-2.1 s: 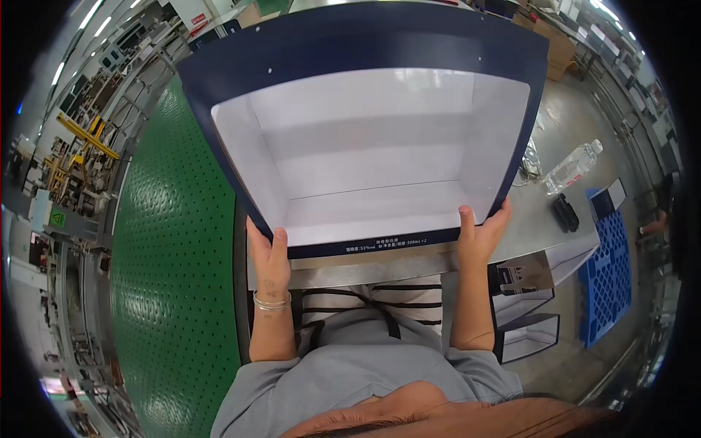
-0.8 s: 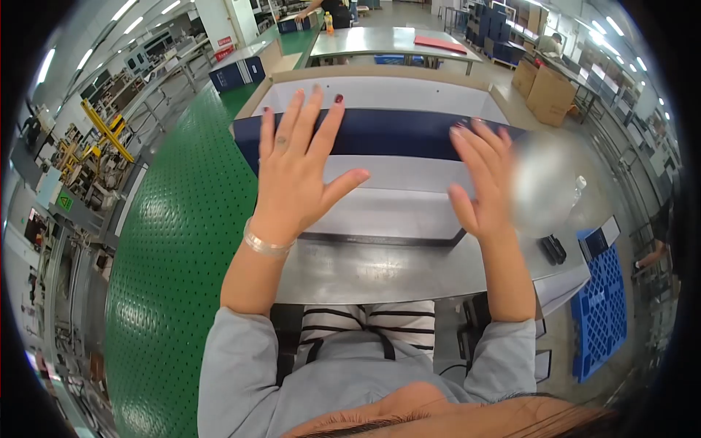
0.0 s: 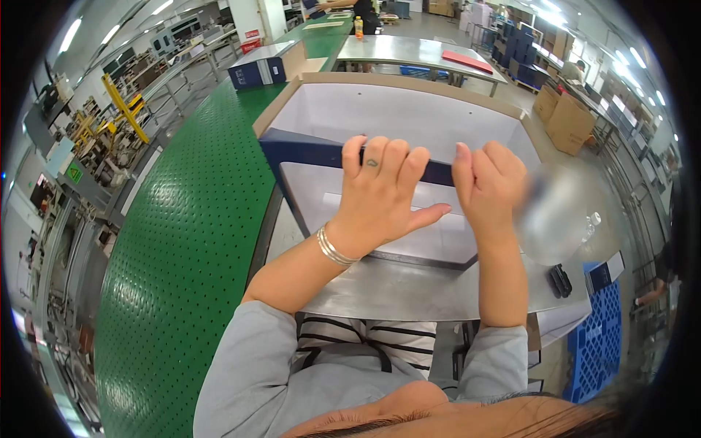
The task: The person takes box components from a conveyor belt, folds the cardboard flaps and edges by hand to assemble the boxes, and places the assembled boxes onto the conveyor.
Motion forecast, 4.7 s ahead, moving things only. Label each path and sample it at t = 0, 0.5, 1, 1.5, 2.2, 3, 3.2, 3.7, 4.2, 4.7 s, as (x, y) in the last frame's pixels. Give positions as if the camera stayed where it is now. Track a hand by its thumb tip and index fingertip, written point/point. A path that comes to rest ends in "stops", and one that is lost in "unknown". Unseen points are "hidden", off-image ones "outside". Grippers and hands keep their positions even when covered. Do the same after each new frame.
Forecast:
navy windowed cardboard gift box: (396, 170) (401, 166) (397, 164) (408, 164) (387, 171) (389, 188) (417, 185) (415, 191) (404, 183) (388, 189)
left hand: (447, 203)/(426, 153) (366, 159)/(348, 133) (421, 137)/(399, 144) (370, 117)/(348, 134) (430, 215)/(396, 208) (316, 180)/(299, 185) (276, 106)/(293, 91) (382, 199)/(367, 180) (422, 165)/(399, 175) (337, 138)/(332, 152)
right hand: (463, 155)/(471, 169) (480, 153)/(494, 172) (433, 147)/(442, 151) (481, 189)/(485, 191) (464, 227)/(461, 209) (522, 247)/(524, 217) (496, 231)/(501, 209) (471, 185)/(469, 174) (502, 176)/(504, 190) (463, 259)/(463, 240)

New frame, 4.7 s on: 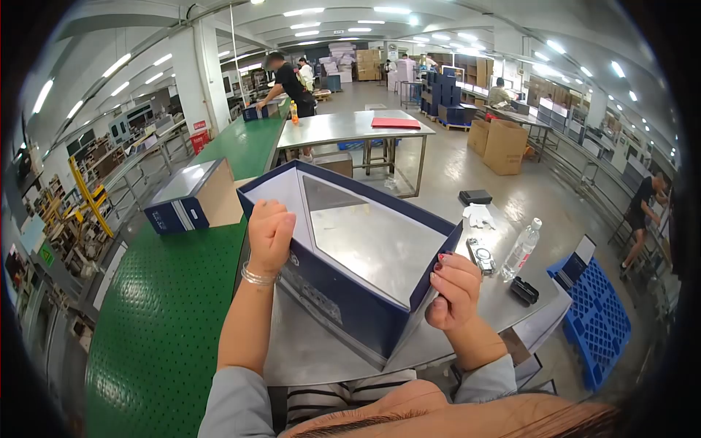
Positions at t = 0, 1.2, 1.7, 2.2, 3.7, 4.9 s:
navy windowed cardboard gift box: (348, 257) (327, 251) (95, 354) outside stops
navy windowed cardboard gift box: (194, 197) (194, 197) (194, 197) (194, 197) (346, 243) (359, 256)
left hand: (292, 219)/(290, 233) (251, 223)/(254, 226) (48, 325)/(56, 349) (127, 261)/(121, 261) (254, 262)/(256, 235) (237, 259)/(249, 240)
right hand: (433, 300)/(428, 284) (451, 290)/(488, 204) (398, 236)/(398, 220) (396, 269)/(390, 259) (433, 249)/(425, 245) (438, 262)/(436, 259)

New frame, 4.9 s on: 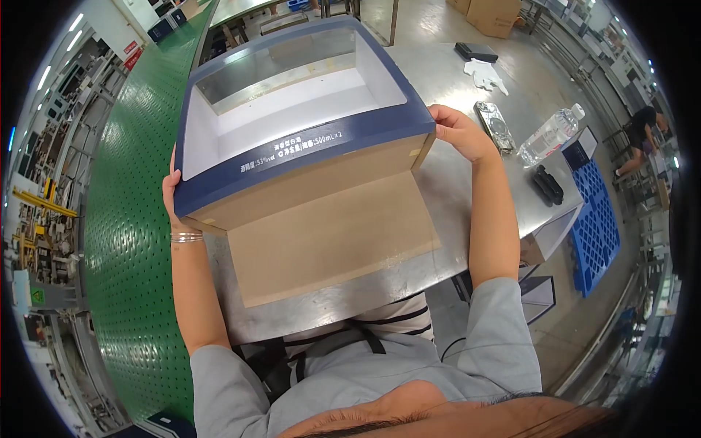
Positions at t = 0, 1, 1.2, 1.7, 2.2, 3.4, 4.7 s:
navy windowed cardboard gift box: (307, 137) (286, 142) (286, 136) (284, 132) (246, 144) (215, 143) (256, 142)
left hand: (178, 171)/(189, 141) (176, 164)/(186, 136) (178, 166)/(188, 135) (179, 165)/(187, 134) (151, 205)/(179, 171) (208, 193)/(184, 146) (269, 163)/(222, 121)
right hand: (429, 129)/(426, 125) (418, 163)/(422, 164) (416, 144)/(411, 130) (417, 154)/(414, 101) (421, 168)/(419, 100) (419, 104)/(409, 91) (419, 125)/(404, 88)

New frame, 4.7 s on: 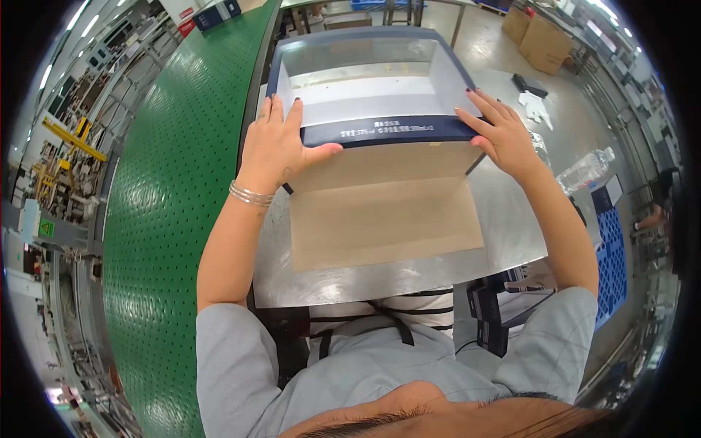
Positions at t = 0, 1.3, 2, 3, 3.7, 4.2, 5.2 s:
navy windowed cardboard gift box: (378, 120) (379, 119) (384, 99) (387, 95) (393, 104) (386, 128) (397, 142)
left hand: (335, 148)/(296, 100) (314, 197)/(263, 192) (367, 106)/(352, 53) (416, 108)/(395, 67) (356, 60)/(330, 84) (456, 216)/(402, 189) (278, 126)/(264, 145)
right hand: (473, 142)/(465, 106) (470, 183)/(494, 177) (469, 104)/(476, 73) (463, 62)/(471, 82) (517, 156)/(518, 142) (483, 187)/(485, 168) (569, 232)/(561, 196)

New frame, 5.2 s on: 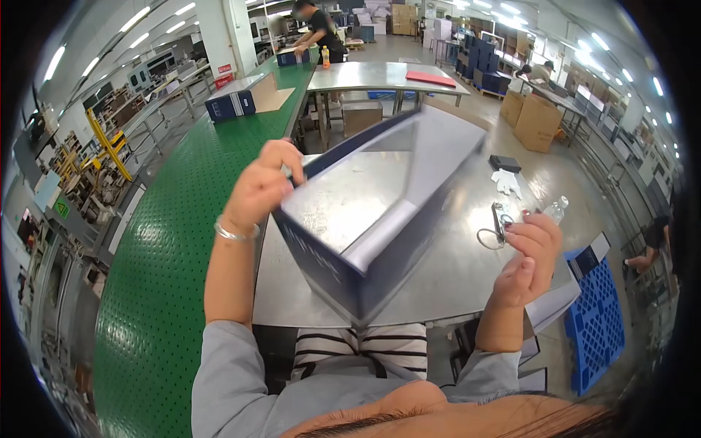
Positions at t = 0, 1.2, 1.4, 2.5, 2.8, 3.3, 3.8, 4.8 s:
navy windowed cardboard gift box: (378, 210) (402, 205) (398, 201) (377, 200) (373, 194) (310, 159) (123, 255) (132, 280)
left hand: (293, 190)/(280, 203) (380, 183)/(348, 193) (411, 179)/(386, 191) (416, 270)/(386, 250) (414, 253)/(389, 234) (255, 124)/(260, 131) (77, 228)/(79, 245) (323, 200)/(323, 208)
right hand: (519, 264)/(509, 237) (491, 178)/(493, 194) (480, 186)/(484, 201) (420, 221)/(426, 222) (436, 234)/(437, 186) (449, 162)/(437, 158) (414, 183)/(404, 187) (431, 201)/(439, 188)

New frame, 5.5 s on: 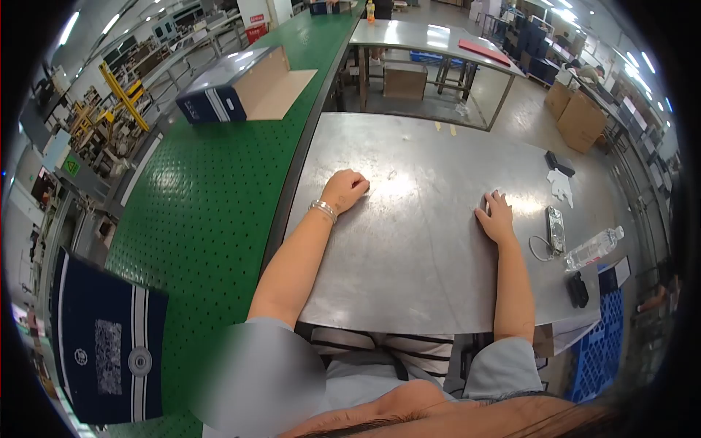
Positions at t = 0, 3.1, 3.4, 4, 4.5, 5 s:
navy windowed cardboard gift box: (237, 88) (237, 88) (237, 88) (237, 88) (193, 151) (179, 167)

